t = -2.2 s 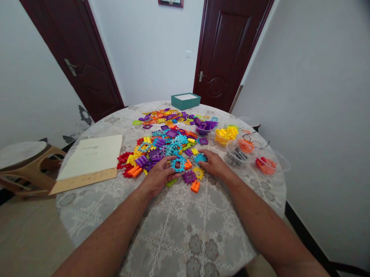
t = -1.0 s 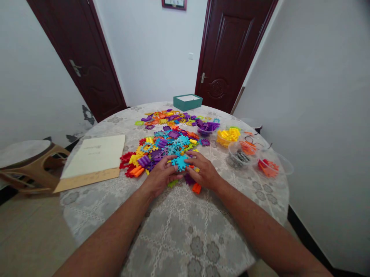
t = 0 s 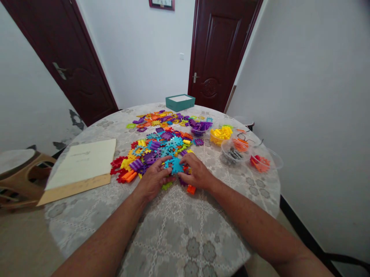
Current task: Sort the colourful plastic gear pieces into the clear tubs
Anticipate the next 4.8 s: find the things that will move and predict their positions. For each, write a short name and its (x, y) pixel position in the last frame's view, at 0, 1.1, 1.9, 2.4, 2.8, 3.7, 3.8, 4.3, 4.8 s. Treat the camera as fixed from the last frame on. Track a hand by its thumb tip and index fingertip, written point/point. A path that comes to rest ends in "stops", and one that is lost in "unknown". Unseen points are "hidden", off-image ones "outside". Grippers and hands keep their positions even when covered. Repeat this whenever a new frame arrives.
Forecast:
turquoise square frame piece: hidden hidden hidden (174, 168) (176, 178) stops
solid turquoise gear: (175, 165) (176, 165) (175, 166) (189, 157) (190, 157) (165, 163) (165, 163) (168, 165) (161, 160)
left hand: (174, 168)/(172, 157) (172, 171)/(172, 157) (177, 173)/(173, 156) (175, 169)/(175, 162) (174, 175)/(177, 170) (164, 163)/(164, 159) (165, 164)/(164, 158) (166, 166)/(166, 159) (161, 162)/(159, 153)
right hand: (180, 174)/(180, 166) (181, 173)/(181, 165) (179, 171)/(179, 165) (191, 158)/(193, 155) (193, 158)/(194, 153) (179, 162)/(178, 158) (179, 163)/(178, 160) (185, 156)/(182, 155) (184, 158)/(179, 152)

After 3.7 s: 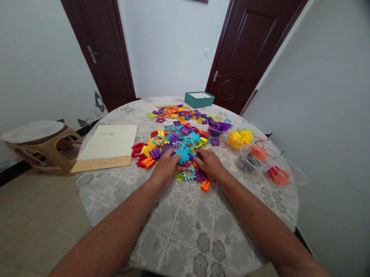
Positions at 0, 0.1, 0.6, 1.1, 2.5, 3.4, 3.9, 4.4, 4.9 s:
solid turquoise gear: (184, 155) (184, 155) (186, 158) (180, 152) (187, 157) (191, 161) (219, 140) (233, 115) hidden
left hand: (184, 155)/(183, 151) (184, 156)/(182, 150) (185, 158)/(185, 151) (181, 154)/(179, 145) (188, 164)/(187, 149) (192, 162)/(190, 149) (194, 165)/(194, 155) (191, 168)/(197, 165) (191, 168)/(196, 165)
right hand: (195, 157)/(194, 153) (195, 158)/(193, 154) (205, 152)/(201, 151) (202, 153)/(197, 148) (193, 161)/(191, 152) (191, 163)/(190, 156) (221, 139)/(219, 135) (234, 117)/(236, 113) (238, 112)/(235, 110)

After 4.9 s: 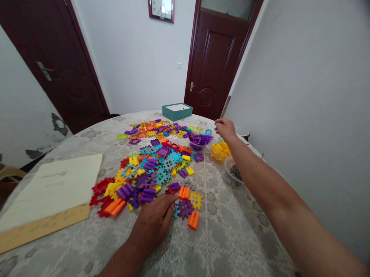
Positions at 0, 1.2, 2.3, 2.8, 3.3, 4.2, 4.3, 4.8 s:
purple square piece: (198, 157) (198, 157) (196, 159) (197, 168) (161, 192) (160, 188) stops
left hand: (173, 206)/(179, 200) (181, 213)/(185, 201) (179, 214)/(179, 212) (176, 203)/(177, 195) (164, 190)/(164, 185) (161, 188)/(159, 177) (161, 188)/(160, 177) (166, 193)/(162, 177)
right hand: (216, 126)/(214, 123) (197, 180)/(192, 176) (198, 164)/(197, 157) (199, 163)/(197, 164) (182, 174)/(181, 172) (179, 187)/(170, 180) (177, 189)/(170, 179) (170, 191)/(167, 179)

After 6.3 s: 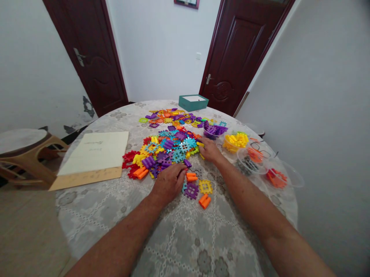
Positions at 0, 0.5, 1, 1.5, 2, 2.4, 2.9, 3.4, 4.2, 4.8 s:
dark purple gear: hidden (196, 156) (196, 160) (193, 163) (185, 167) (183, 167) (182, 167) (183, 170) stops
turquoise square piece: (209, 146) (209, 146) (209, 146) (209, 146) (209, 146) (205, 147) (207, 155) (211, 171) (218, 168) (207, 166)
left hand: (185, 172)/(189, 169) (186, 172)/(188, 169) (186, 172)/(189, 170) (186, 171)/(186, 161) (183, 169)/(184, 166) (180, 167)/(181, 162) (180, 168)/(182, 162) (185, 173)/(185, 164) stops
right hand: (200, 147)/(197, 140) (202, 164)/(196, 161) (199, 162)/(199, 157) (200, 164)/(202, 163) (201, 161)/(198, 160) (211, 153)/(205, 143) (212, 163)/(211, 160) (215, 173)/(211, 163) (219, 170)/(221, 173) (209, 167)/(207, 165)

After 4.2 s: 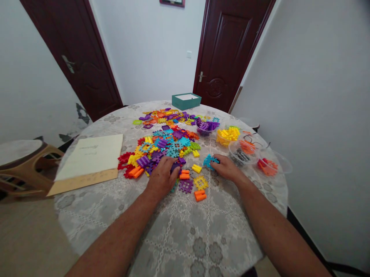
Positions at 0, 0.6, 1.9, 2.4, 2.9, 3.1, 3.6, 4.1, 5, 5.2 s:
turquoise square piece: (210, 162) (201, 161) (190, 167) (201, 159) (187, 165) (185, 166) (184, 166) (185, 169) (215, 114) hidden
left hand: (178, 168)/(179, 161) (176, 169)/(180, 162) (186, 171)/(187, 169) (183, 169)/(184, 163) (183, 168)/(185, 163) (184, 168)/(184, 161) (183, 165)/(184, 159) (187, 172)/(187, 158) (180, 172)/(185, 167) (179, 171)/(184, 167)
right hand: (212, 164)/(214, 166) (202, 161)/(200, 160) (190, 170)/(192, 170) (201, 159)/(198, 160) (195, 173)/(187, 164) (194, 177)/(185, 164) (191, 175)/(186, 161) (191, 173)/(187, 165) (222, 111)/(221, 108) (207, 117)/(204, 117)

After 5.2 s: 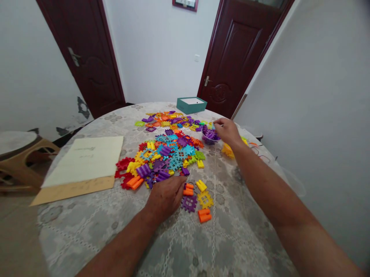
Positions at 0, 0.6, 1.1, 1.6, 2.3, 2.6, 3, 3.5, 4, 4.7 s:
turquoise square frame piece: (169, 205) (169, 205) (169, 205) (169, 205) (169, 205) (169, 205) (166, 206) (181, 178) (178, 170) (181, 180)
solid turquoise gear: (188, 151) (190, 151) (183, 169) (168, 166) (170, 169) (167, 170) (160, 165) (169, 169) (178, 169) (184, 180)
left hand: (184, 186)/(190, 180) (183, 184)/(189, 180) (185, 177)/(180, 165) (170, 168)/(168, 166) (168, 169)/(167, 159) (170, 167)/(169, 159) (157, 164)/(156, 155) (163, 162)/(166, 157) (180, 183)/(178, 159) (184, 190)/(183, 161)
right hand: (216, 126)/(213, 125) (191, 150)/(192, 147) (186, 171)/(188, 172) (187, 162)/(185, 155) (190, 162)/(185, 157) (179, 177)/(171, 174) (174, 213)/(160, 209) (182, 192)/(177, 176) (184, 182)/(183, 164) (188, 188)/(182, 182)

